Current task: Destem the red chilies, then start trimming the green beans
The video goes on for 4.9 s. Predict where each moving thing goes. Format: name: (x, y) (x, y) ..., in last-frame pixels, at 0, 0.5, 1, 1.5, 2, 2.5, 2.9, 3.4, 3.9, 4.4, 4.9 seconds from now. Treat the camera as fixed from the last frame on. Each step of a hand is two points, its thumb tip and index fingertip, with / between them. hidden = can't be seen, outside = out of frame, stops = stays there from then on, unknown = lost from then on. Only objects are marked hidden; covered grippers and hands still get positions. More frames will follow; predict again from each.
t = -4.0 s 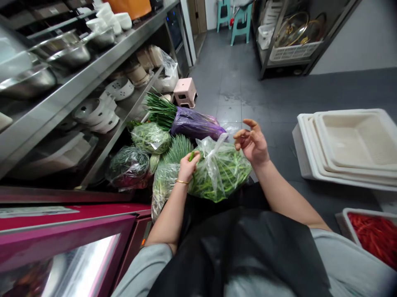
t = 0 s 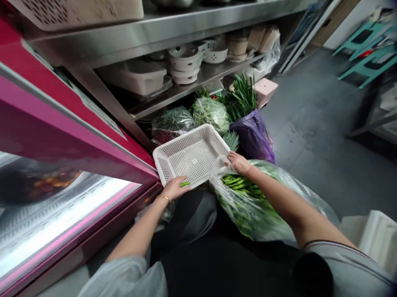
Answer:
clear plastic bag of green pods: (264, 200) (266, 204) (255, 196) (261, 198) (263, 206) (266, 205) (266, 205) (266, 205) (269, 212) (271, 212) (271, 208)
single long green pod: (184, 184) (220, 192) (183, 162) (188, 163) stops
bunch of long green pods: hidden hidden hidden hidden hidden (267, 215) (219, 182) (247, 201) (246, 213) (228, 199) (229, 196)
left hand: (189, 187)/(187, 177) (261, 194)/(254, 197) (208, 159)/(205, 160) (243, 229)/(239, 228) (244, 195)/(241, 191) (284, 234)/(271, 234) (230, 174)/(228, 176) (249, 193)/(250, 193) (264, 211)/(261, 206) (239, 194)/(239, 185) (235, 185)/(232, 191)
right hand: (225, 162)/(226, 164) (252, 233)/(248, 222) (271, 231)/(265, 225) (256, 214)/(253, 210) (330, 219)/(322, 212) (285, 217)/(277, 213) (240, 194)/(238, 192) (252, 181)/(246, 178) (267, 188)/(262, 183) (268, 204)/(267, 204) (257, 198)/(255, 197)

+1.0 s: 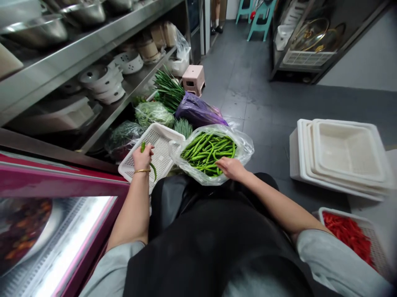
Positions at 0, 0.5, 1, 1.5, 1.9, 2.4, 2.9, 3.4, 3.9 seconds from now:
bunch of long green pods: hidden hidden hidden (200, 155) (169, 155) (183, 154) (180, 160) (164, 158) (167, 157)
left hand: (150, 144)/(152, 147) (199, 175)/(198, 177) (192, 154)/(191, 153) (210, 158)/(209, 164) (172, 146)/(175, 148) (180, 148)/(186, 148) (187, 151)/(189, 151) (169, 151)/(170, 146) (167, 148)/(169, 153)
right hand: (216, 165)/(216, 165) (208, 162)/(208, 162) (227, 134)/(227, 134) (206, 148)/(205, 150) (193, 156)/(194, 156) (188, 141)/(187, 142) (196, 139)/(197, 139) (198, 148)/(202, 150) (202, 151)/(204, 152)

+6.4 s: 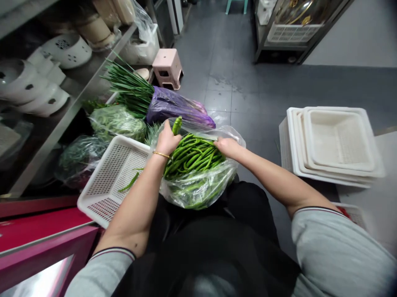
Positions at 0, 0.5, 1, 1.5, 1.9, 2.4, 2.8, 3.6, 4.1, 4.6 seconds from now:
bunch of long green pods: (174, 134) (184, 167) (179, 162) (187, 169) (178, 160) (177, 172) (186, 175) (188, 158) (198, 162) (198, 151)
left hand: (179, 139)/(175, 127) (194, 170)/(194, 167) (189, 163)/(190, 157) (197, 176)/(197, 172) (191, 167)/(188, 165) (189, 175)/(188, 174) (194, 178)/(198, 172) (201, 166)/(200, 163) (207, 166)/(209, 159) (206, 157)/(207, 152)
right hand: (222, 148)/(219, 149) (204, 164)/(205, 163) (197, 160)/(200, 157) (201, 172)/(207, 176) (217, 147)/(217, 145) (205, 170)/(210, 171) (200, 177)/(205, 178) (215, 150)/(214, 150) (215, 160)/(218, 162) (220, 148)/(220, 150)

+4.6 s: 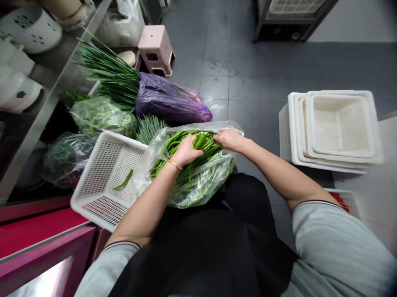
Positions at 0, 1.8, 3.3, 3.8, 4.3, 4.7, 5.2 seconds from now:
clear plastic bag of green pods: (190, 163) (190, 163) (165, 198) (164, 192) (162, 187) (183, 171) (185, 169)
bunch of long green pods: (192, 147) (189, 153) hidden hidden hidden (95, 190) (122, 198)
left hand: (201, 152)/(202, 146) (200, 155)/(201, 143) (32, 246)/outside unknown

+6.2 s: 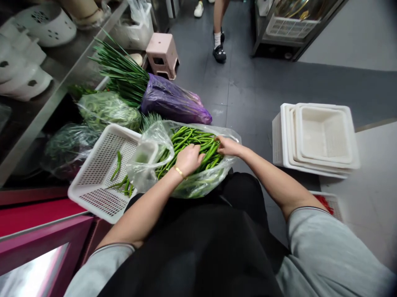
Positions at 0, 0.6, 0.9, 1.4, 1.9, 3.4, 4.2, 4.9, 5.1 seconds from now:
bunch of long green pods: hidden hidden (219, 154) (195, 136) (209, 156) (160, 155) (155, 155) (178, 154) (162, 151)
left hand: (205, 156)/(201, 151) (212, 150)/(213, 151) (225, 155)/(223, 161) (199, 135)/(204, 140) (213, 152)/(212, 152) (177, 156)/(174, 156) (175, 147)/(173, 147) (188, 148)/(187, 147) (173, 141)/(175, 140)
right hand: (219, 151)/(214, 142) (222, 145)/(221, 145) (228, 157)/(231, 156) (219, 144)/(218, 143) (218, 150)/(220, 149) (192, 156)/(193, 156) unknown

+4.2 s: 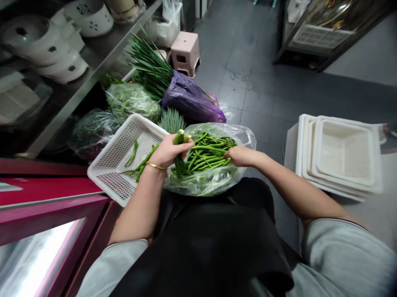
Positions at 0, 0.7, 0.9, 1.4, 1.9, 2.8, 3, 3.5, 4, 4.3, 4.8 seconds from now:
bunch of long green pods: (179, 148) (198, 151) (185, 146) (206, 143) (201, 142) (215, 145) (218, 142) (208, 149) (198, 142) (205, 142) (199, 137)
left hand: (199, 143)/(195, 143) (210, 146)/(207, 145) (197, 137)/(197, 136) (218, 150)/(218, 144) (212, 145)/(211, 139) (232, 148)/(226, 141) (236, 145)/(229, 139) (220, 159)/(220, 148) (214, 145)/(209, 135) (220, 147)/(217, 138) (216, 138)/(212, 130)

